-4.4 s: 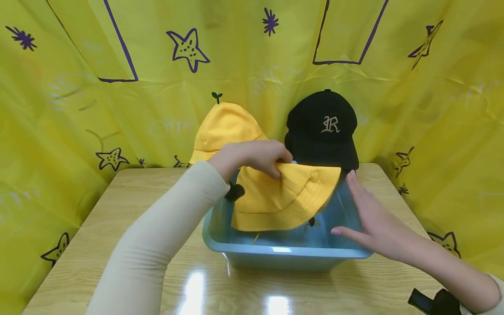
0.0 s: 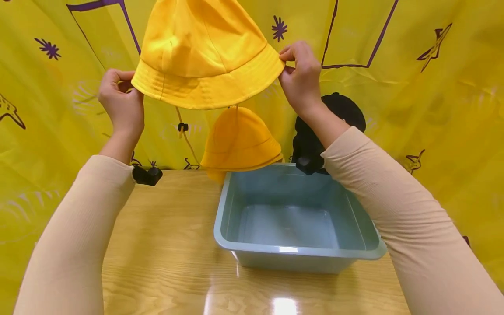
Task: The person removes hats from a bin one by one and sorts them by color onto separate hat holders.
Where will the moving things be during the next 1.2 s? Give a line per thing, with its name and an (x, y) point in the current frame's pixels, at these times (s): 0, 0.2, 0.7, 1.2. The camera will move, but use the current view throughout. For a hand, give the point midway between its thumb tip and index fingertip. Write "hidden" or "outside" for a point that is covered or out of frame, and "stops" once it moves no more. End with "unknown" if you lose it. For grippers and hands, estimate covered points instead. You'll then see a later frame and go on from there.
yellow bucket hat: hidden (219, 63) (237, 95) (236, 121)

